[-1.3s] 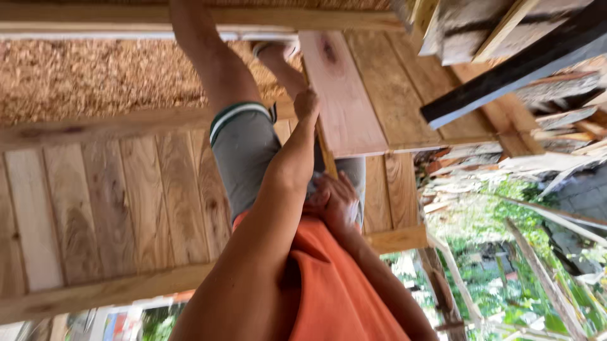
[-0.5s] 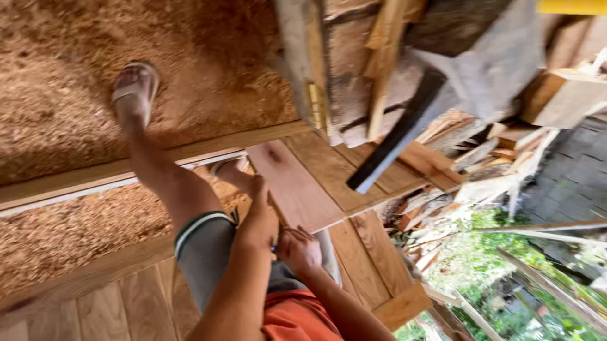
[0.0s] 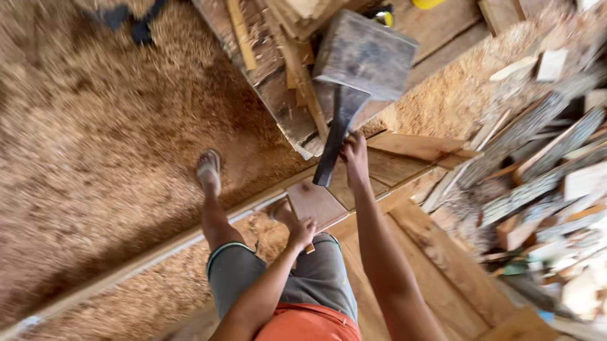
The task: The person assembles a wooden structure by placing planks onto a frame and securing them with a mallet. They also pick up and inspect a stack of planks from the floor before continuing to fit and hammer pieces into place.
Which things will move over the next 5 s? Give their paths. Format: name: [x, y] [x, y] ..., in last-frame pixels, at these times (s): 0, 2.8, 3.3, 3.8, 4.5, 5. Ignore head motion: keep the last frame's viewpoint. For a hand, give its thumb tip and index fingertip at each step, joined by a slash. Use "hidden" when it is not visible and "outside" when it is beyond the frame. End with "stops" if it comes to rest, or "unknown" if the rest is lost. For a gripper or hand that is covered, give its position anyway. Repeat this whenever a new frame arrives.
wooden mallet: [358, 78] [339, 276] [332, 265] [325, 254] [368, 293] [295, 321]
pink plank with a knot: [317, 204] hidden hidden hidden [321, 199] [327, 213]
right hand: [345, 147]/[348, 135] [335, 267]/[345, 256] [328, 267]/[344, 247] [329, 273]/[344, 252] [362, 298]/[358, 311] [283, 332]/outside

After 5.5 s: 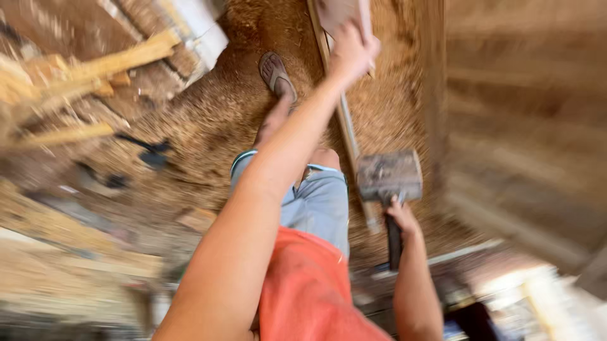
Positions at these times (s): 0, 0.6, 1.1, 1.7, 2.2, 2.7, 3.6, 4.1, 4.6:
wooden mallet: [390, 187] [327, 138] [304, 96] [300, 88] [342, 79] [356, 67] [382, 43] stops
pink plank with a knot: [343, 17] [370, 20] outside outside outside [366, 9] [223, 53] hidden hidden
left hand: [369, 44]/[361, 39] [281, 48]/[270, 45] [279, 57]/[267, 53] [284, 52]/[269, 42] [279, 54]/[267, 48] [271, 53]/[259, 40] [225, 68]/[222, 74] [230, 95]/[232, 90] outside/[4, 169]
right hand: [390, 195]/[385, 204] [326, 145]/[320, 146] [309, 106]/[297, 107] [303, 93]/[293, 96] [343, 90]/[339, 95] [406, 85]/[393, 81] [355, 153]/[349, 148] [93, 78]/[90, 76] outside

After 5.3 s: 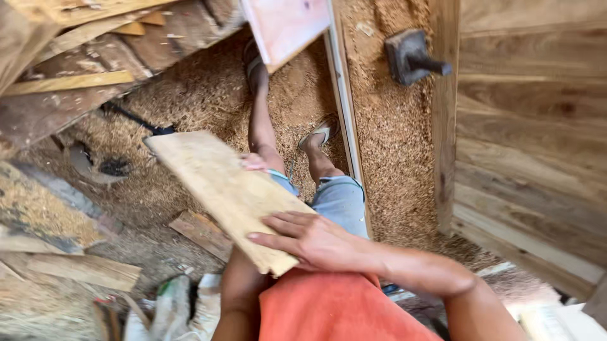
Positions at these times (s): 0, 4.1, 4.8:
pale tan plank: [232, 197] [393, 73] [389, 40]
left hand: [233, 157]/[238, 148] [368, 68]/[352, 60] [381, 51]/[353, 38]
right hand: [291, 261]/[253, 233] [379, 71]/[379, 68] [362, 87]/[368, 73]

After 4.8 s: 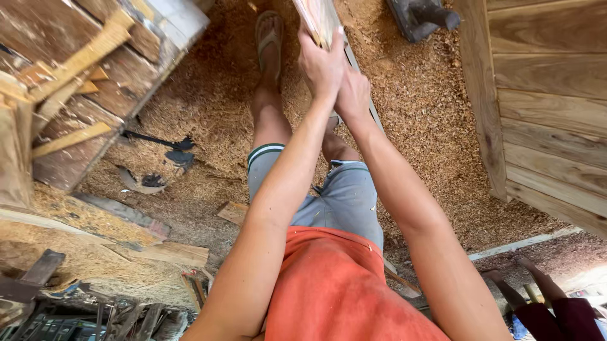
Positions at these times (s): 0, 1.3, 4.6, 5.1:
wooden mallet: [422, 17] hidden hidden [329, 153]
pale tan plank: [325, 23] [278, 53] hidden hidden
left hand: [337, 28]/[304, 18] [249, 52]/[243, 47] unknown
right hand: [327, 72]/[333, 54] [322, 123]/[320, 109] unknown

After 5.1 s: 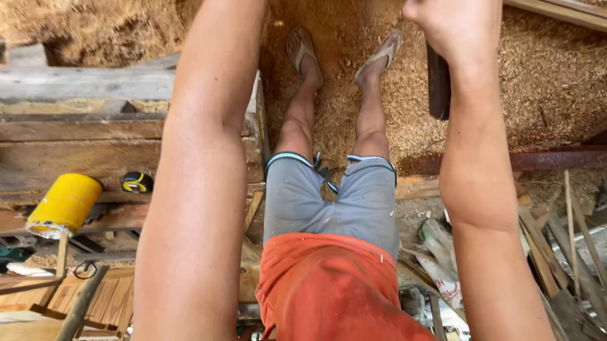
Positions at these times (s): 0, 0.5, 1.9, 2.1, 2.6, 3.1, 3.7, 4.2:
wooden mallet: [438, 81] [485, 34] [331, 121] [178, 156] [186, 165] [106, 153] stops
pink plank with a knot: hidden hidden [272, 27] outside stops
thin wooden strip: [253, 210] [253, 210] [253, 210] [253, 210] [253, 210] [259, 214] [288, 206] [419, 55]
right hand: [422, 1]/outside [474, 116]/[475, 114] [404, 142]/[406, 137] [299, 159]/[285, 138] [174, 141]/[173, 129] [250, 109]/[251, 112] [415, 58]/[407, 68] [431, 85]/[417, 47]

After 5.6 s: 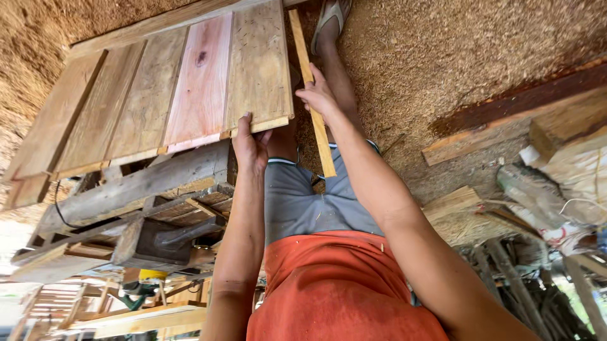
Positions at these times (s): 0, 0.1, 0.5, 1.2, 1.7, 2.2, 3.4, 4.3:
pale tan plank: [258, 66] [258, 69] [258, 73] [256, 73] [257, 68] [261, 78] stops
thin wooden strip: [311, 93] [307, 94] [301, 95] [294, 89] [291, 75] [293, 83] [285, 57] [292, 84]
left hand: [247, 115]/[252, 112] [246, 116]/[250, 113] [245, 117]/[249, 114] [243, 109]/[247, 109] [241, 108]/[245, 107] [274, 119]/[272, 136] [332, 79]/[317, 69] [287, 207]/[288, 203]
right hand: [298, 96]/[311, 66] [293, 94]/[307, 65] [286, 95]/[304, 64] [281, 72]/[296, 51] [276, 59]/[293, 41] [277, 60]/[294, 38] [270, 34]/[286, 22] [293, 90]/[291, 87]

